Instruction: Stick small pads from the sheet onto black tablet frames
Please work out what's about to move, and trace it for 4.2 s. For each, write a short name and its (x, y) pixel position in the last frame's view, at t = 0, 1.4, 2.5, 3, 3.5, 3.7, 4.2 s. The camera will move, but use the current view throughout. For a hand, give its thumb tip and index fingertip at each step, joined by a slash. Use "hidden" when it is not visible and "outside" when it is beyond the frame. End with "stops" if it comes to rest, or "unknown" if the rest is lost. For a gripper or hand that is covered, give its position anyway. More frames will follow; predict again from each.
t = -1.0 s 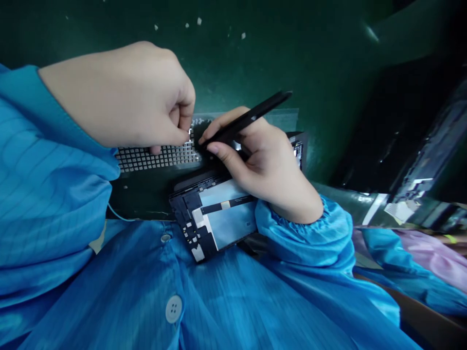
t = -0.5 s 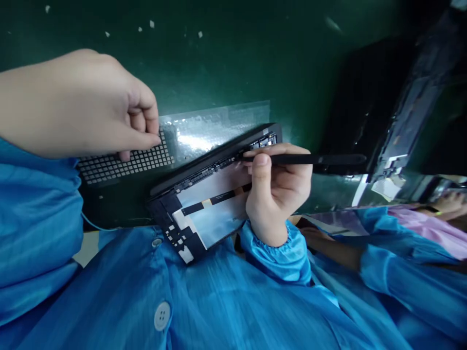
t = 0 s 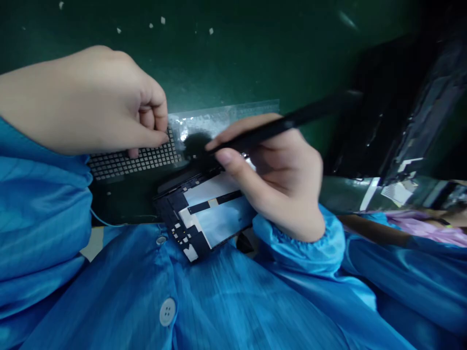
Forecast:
black tweezers: (281, 124) (323, 144) (348, 199) (333, 225) (345, 254) (258, 253) hidden
black tablet frame: (223, 199) (223, 199) (232, 194) (240, 194) (249, 193) (251, 211) outside
left hand: (161, 133)/(147, 134) (163, 135)/(146, 131) (219, 202)/(186, 164) unknown
right hand: (217, 153)/(215, 145) (257, 154)/(252, 145) (328, 195)/(321, 194) (298, 213)/(303, 212) (294, 226)/(290, 231) (247, 248)/(250, 226) unknown

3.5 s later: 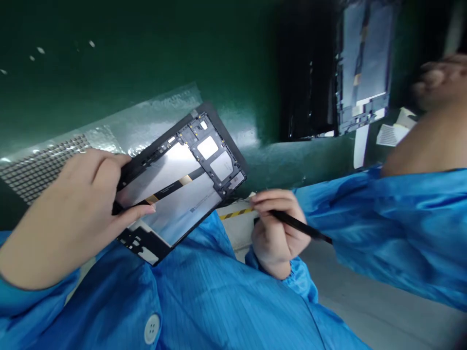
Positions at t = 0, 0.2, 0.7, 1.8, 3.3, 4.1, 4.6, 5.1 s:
black tweezers: (293, 223) (215, 242) hidden (261, 160) (144, 191) (61, 104) (151, 177) (124, 149)
black tablet frame: (181, 185) (189, 202) outside hidden hidden hidden hidden hidden
black tablet frame: hidden hidden hidden (116, 218) (136, 200) stops
left hand: (158, 211)/(137, 166) (161, 211)/(148, 168) outside (109, 177)/(107, 158) (84, 161)/(79, 175) (88, 154)/(76, 174) (88, 152)/(73, 170) (95, 150)/(111, 161)
right hand: (246, 206)/(240, 212) (201, 240)/(207, 217) outside (244, 160)/(217, 167) (131, 199)/(113, 190) (49, 144)/(70, 137) (140, 183)/(132, 174) (108, 175)/(92, 163)

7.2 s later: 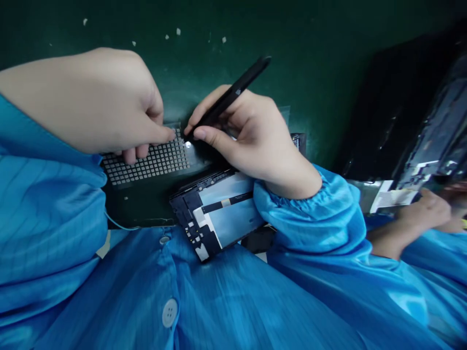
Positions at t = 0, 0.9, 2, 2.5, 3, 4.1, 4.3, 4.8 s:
black tweezers: (229, 96) (360, 138) (357, 209) (345, 224) (328, 245) hidden hidden outside
black tablet frame: (232, 202) (232, 202) hidden hidden (258, 195) hidden hidden hidden
left hand: (170, 133)/(135, 137) (165, 137)/(129, 128) unknown
right hand: (188, 133)/(193, 127) (274, 142)/(274, 135) (335, 208)/(330, 204) (308, 214)/(317, 213) (294, 236)/(293, 240) unknown

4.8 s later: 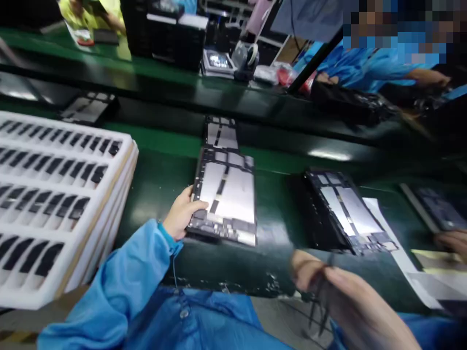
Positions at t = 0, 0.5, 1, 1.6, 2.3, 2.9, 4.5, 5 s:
black tweezers: (321, 287) (224, 215) (214, 211) (242, 257) (214, 213) (233, 218) (249, 215) (276, 239)
black tablet frame: (225, 195) (235, 268) stops
left hand: (210, 190)/(210, 189) (197, 218)/(197, 217) (190, 222)/(188, 224) (198, 222)/(187, 221) stops
right hand: (313, 254)/(297, 279) (212, 225)/(210, 222) (201, 220)/(198, 220) (226, 260)/(225, 253) (202, 223)/(202, 220) (219, 227)/(218, 225) (238, 218)/(237, 221) (255, 237)/(256, 234)

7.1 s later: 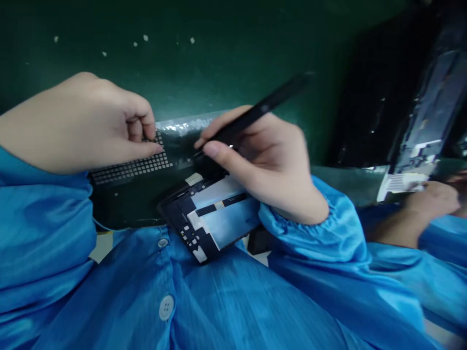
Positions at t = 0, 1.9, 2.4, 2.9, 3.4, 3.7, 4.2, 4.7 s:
black tweezers: (252, 115) (339, 247) (411, 189) outside outside outside outside (168, 79)
black tablet frame: (223, 204) hidden (346, 132) hidden hidden hidden hidden hidden
black tablet frame: hidden hidden outside outside outside outside (232, 197) (211, 205)
right hand: (205, 149)/(206, 140) (302, 225)/(300, 227) (350, 190)/(358, 152) unknown

